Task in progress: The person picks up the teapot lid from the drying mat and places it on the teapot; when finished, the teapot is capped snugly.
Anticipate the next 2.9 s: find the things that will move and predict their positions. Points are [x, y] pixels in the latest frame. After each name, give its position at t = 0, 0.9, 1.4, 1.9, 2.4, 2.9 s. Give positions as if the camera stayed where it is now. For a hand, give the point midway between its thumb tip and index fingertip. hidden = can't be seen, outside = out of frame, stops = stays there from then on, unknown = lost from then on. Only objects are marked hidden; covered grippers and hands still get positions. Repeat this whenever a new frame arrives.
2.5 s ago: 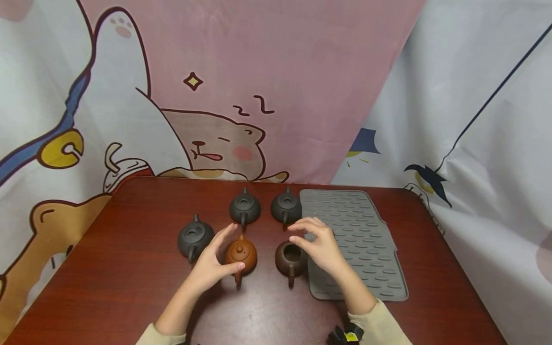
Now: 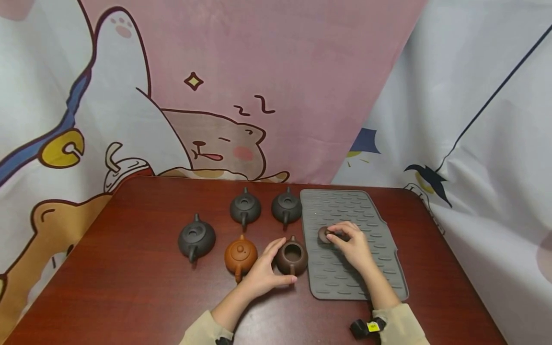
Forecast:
dark brown teapot lid: [325, 235] [309, 240] [297, 249] [292, 251] stops
right hand: [334, 233] [317, 241] [305, 248] [299, 250] [299, 251] [310, 242]

